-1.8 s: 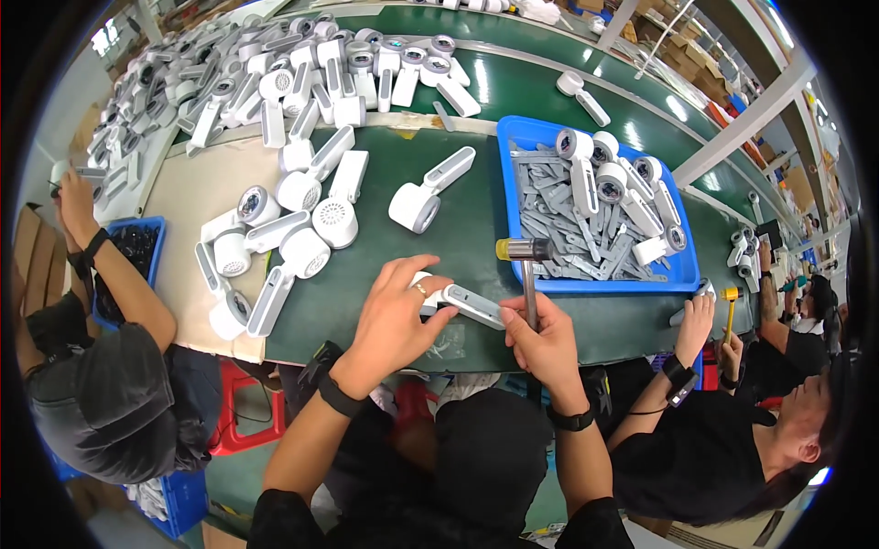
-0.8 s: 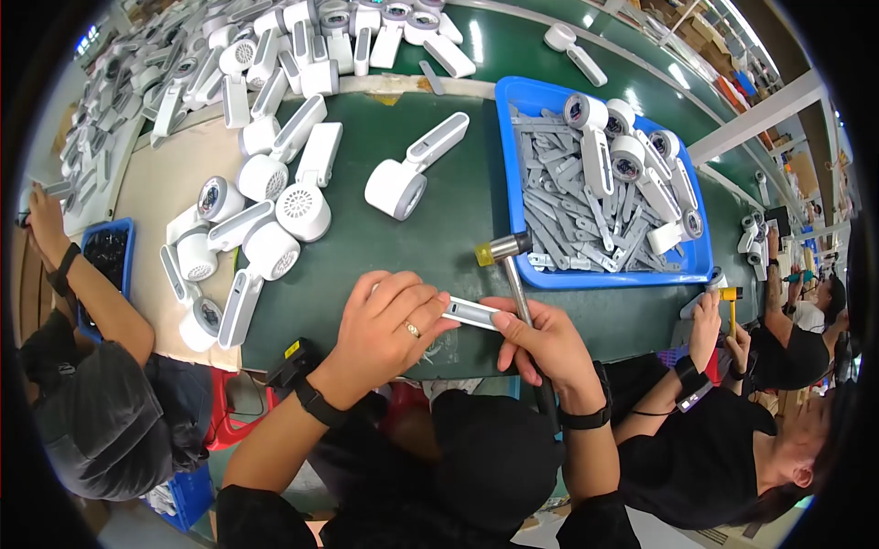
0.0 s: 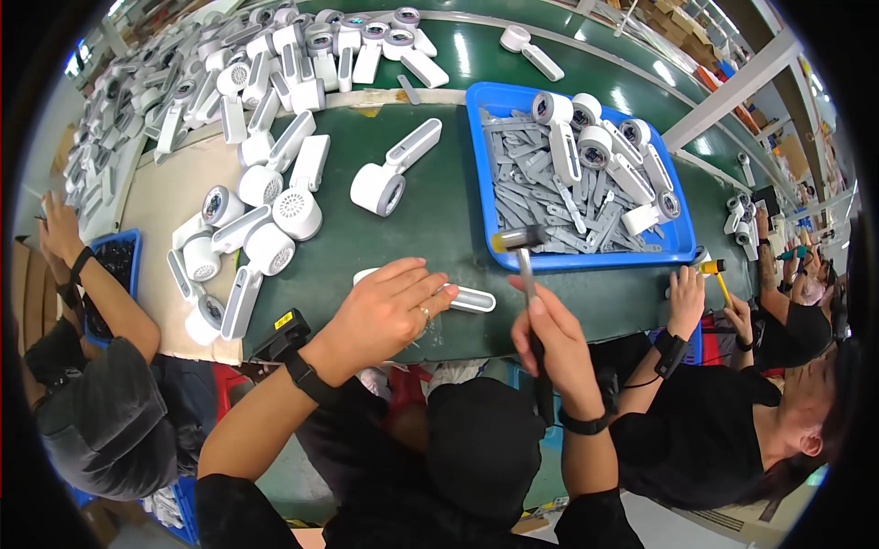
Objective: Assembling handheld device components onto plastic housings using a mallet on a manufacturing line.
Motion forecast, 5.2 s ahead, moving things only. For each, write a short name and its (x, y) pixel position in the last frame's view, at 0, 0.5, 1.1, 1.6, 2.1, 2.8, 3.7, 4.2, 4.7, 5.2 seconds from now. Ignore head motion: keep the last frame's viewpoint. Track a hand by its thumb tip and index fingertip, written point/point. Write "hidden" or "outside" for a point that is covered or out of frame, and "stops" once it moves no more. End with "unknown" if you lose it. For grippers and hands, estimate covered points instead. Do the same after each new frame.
mallet with yellow and black head: (526, 274) (516, 326) (552, 314) (502, 298) (480, 283) (466, 308) (556, 262) (526, 279) (507, 286) (506, 288)
white handheld fan: (433, 294) (439, 293) (427, 294) (423, 268) (431, 263) (422, 270) (437, 270) (406, 227) (304, 27) hidden
left hand: (438, 307)/(450, 290) (443, 306)/(454, 289) (424, 310)/(450, 311) (407, 328)/(407, 299) (411, 315)/(414, 297) (406, 313)/(365, 265) (413, 316)/(399, 289) (373, 278)/(312, 208) (315, 41)/(285, 25) (408, 53)/(410, 37)
right hand: (522, 304)/(507, 282) (523, 355)/(515, 311) (560, 341)/(545, 307) (516, 328)/(499, 289) (491, 314)/(480, 269) (481, 342)/(458, 295) (533, 293)/(525, 260) (510, 302)/(504, 276) (499, 310)/(496, 283) (499, 307)/(497, 280)

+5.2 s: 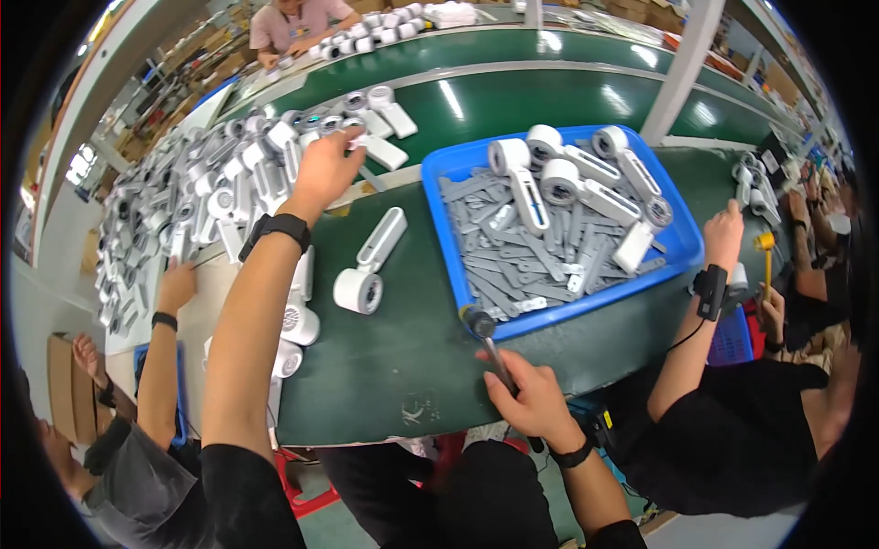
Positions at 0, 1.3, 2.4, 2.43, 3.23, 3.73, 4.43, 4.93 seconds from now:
mallet with yellow and black head: (496, 358) (516, 340) (501, 345) (502, 345) (510, 339) (546, 320) (557, 316) (570, 323)
white handheld fan with blue battery: (521, 181) (428, 377) (419, 383) stops
white handheld fan: (368, 265) (368, 265) (317, 220) (319, 220) (318, 226) stops
gray plastic cover strip: (371, 178) (371, 178) (371, 178) (371, 178) (355, 159) (381, 271) (457, 316) (354, 100)
left hand: (360, 149)/(359, 131) (429, 386)/(430, 356) (341, 241)/(332, 218) (340, 239)/(330, 216) (354, 165)/(358, 158) (313, 261)/(345, 245) (382, 314)/(408, 300) (336, 177)/(302, 136)
right hand: (492, 377)/(486, 351) (492, 375)/(492, 336) (483, 370)/(483, 341) (485, 369)/(484, 341) (493, 363)/(489, 343) (524, 335)/(510, 332) (497, 353)/(489, 312) (528, 344)/(520, 317)

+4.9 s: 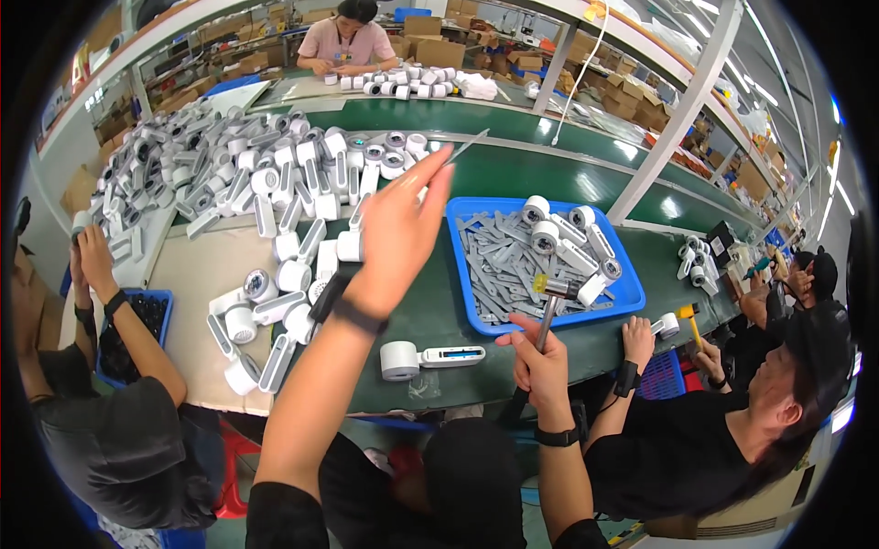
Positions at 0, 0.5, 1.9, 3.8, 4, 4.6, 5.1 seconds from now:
mallet with yellow and black head: (547, 323) (544, 333) (522, 343) (508, 334) (503, 343) (525, 339) (529, 332)
gray plastic cover strip: hidden hidden (391, 273) (350, 325) (333, 336) (450, 343) (472, 348)
left hand: (443, 185)/(431, 152) (449, 243)/(448, 233) (396, 293)/(388, 288) (355, 332)/(350, 332) (344, 345)/(335, 342) (456, 343)/(457, 339) (424, 375)/(418, 347)
right hand: (517, 335)/(510, 318) (523, 344)/(507, 341) (503, 360)/(491, 359) (490, 353)/(484, 358) (488, 360)/(478, 361) (496, 352)/(486, 328) (502, 346)/(494, 347)

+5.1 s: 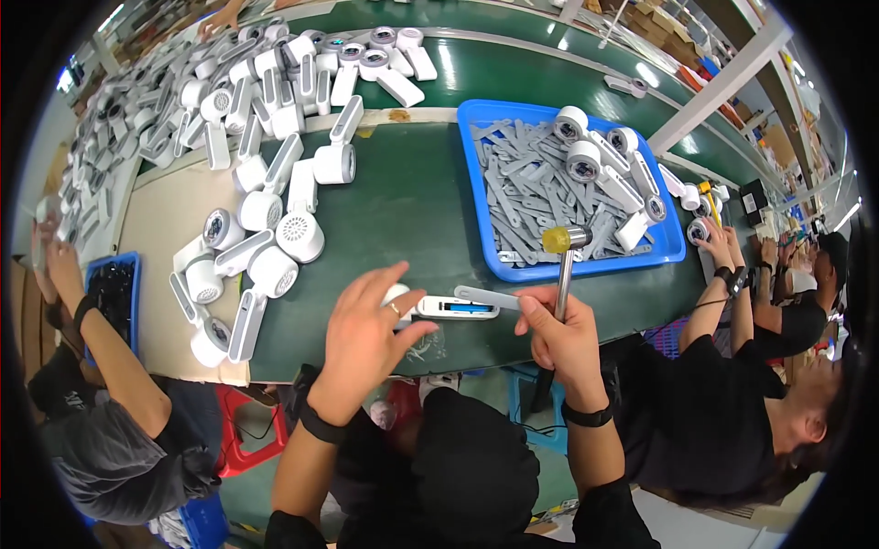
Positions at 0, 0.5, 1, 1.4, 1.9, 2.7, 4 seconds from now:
mallet with yellow and black head: (563, 284) (544, 285) (571, 292) (554, 283) (515, 292) (493, 282) (505, 282)
white handheld fan with blue battery: (434, 306) (428, 304) (421, 299) (420, 291) (423, 305) (417, 309) (420, 301)
gray plastic cover strip: (489, 298) (478, 300) (496, 307) (480, 295) (446, 307) (439, 311) (456, 308)
left hand: (427, 330)/(419, 296) (416, 321)/(415, 272) (409, 281)/(375, 272) (423, 316)/(408, 278) (424, 319)/(415, 292) (421, 322)/(414, 304) (442, 323)/(455, 307)
right hand: (528, 300)/(517, 298) (516, 300)/(511, 306) (536, 305)/(527, 311) (515, 297)/(504, 292) (481, 307)/(474, 300) (475, 310)/(465, 305) (492, 305)/(483, 291)

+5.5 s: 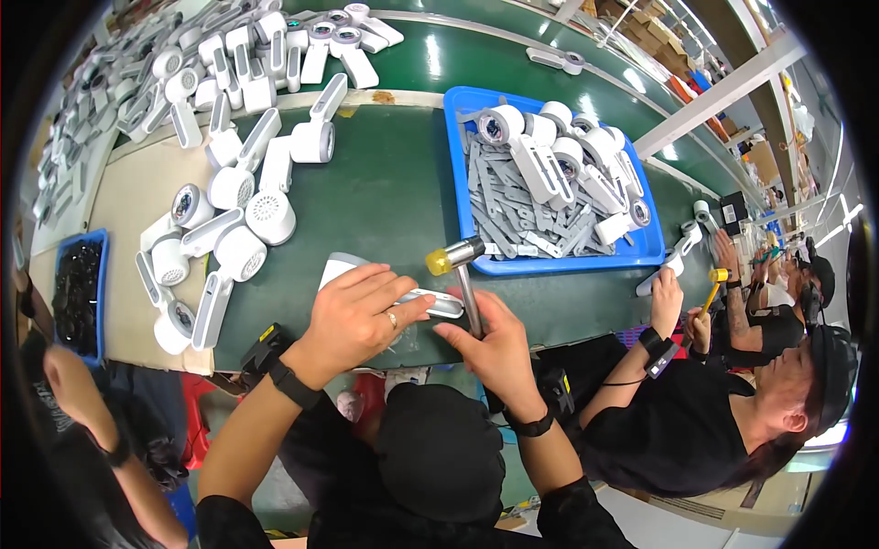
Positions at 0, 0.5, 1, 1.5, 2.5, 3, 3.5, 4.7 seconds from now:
mallet with yellow and black head: (468, 296) (476, 302) (499, 287) (509, 274) (420, 266) (414, 267) (427, 267) (445, 269)
white handheld fan with blue battery: (396, 291) (393, 295) (407, 251) (407, 244) (399, 244) (394, 246) (396, 244) hidden
gray plastic cover strip: (431, 302) (430, 308) (412, 285) (393, 260) (376, 264) (370, 265) (373, 263) hidden
left hand: (423, 314)/(426, 299) (419, 319)/(423, 302) (386, 293)/(399, 284) (384, 297)/(387, 269) (386, 272)/(362, 240) (386, 272)/(315, 207) (385, 269)/(312, 207) (402, 290)/(362, 260)
right hand: (445, 322)/(456, 291) (438, 322)/(450, 303) (461, 317)/(464, 289) (517, 292)/(486, 269) (437, 297)/(423, 252) (442, 305)/(426, 255) (436, 307)/(423, 256) (423, 301)/(442, 286)

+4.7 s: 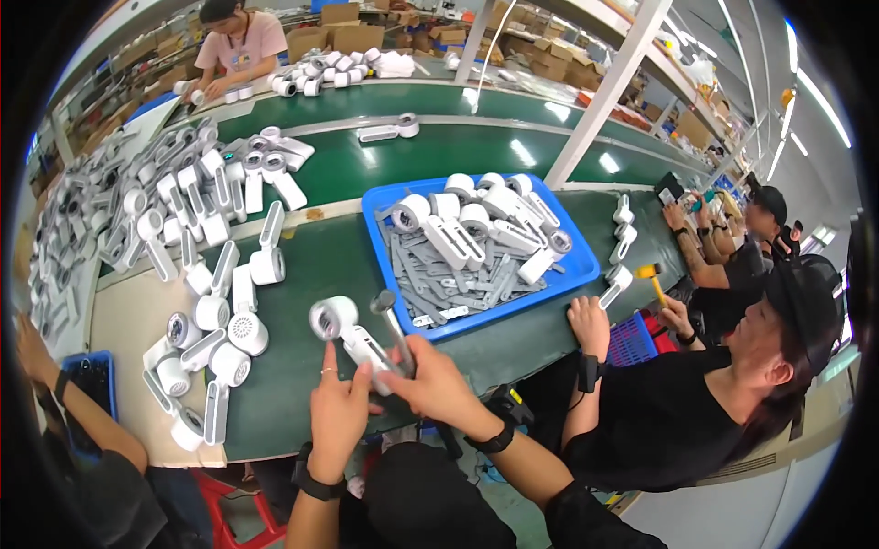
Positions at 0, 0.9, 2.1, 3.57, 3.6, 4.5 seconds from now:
mallet with yellow and black head: (400, 342) (502, 334) (511, 328) (522, 334) stops
white handheld fan with blue battery: (354, 340) (368, 358) stops
gray plastic cover strip: hidden hidden hidden (445, 289) (446, 290) (337, 290)
left hand: (369, 366)/(336, 350) (416, 275)/(419, 257) (409, 254)/(416, 245) (421, 281)/(418, 271) (422, 282)/(419, 272) (314, 282)/(308, 273)
right hand: (387, 371)/(402, 356) (477, 346)/(489, 349) (484, 338)/(493, 343) (495, 338)/(504, 345) (495, 338)/(503, 345) (488, 340)/(499, 346)

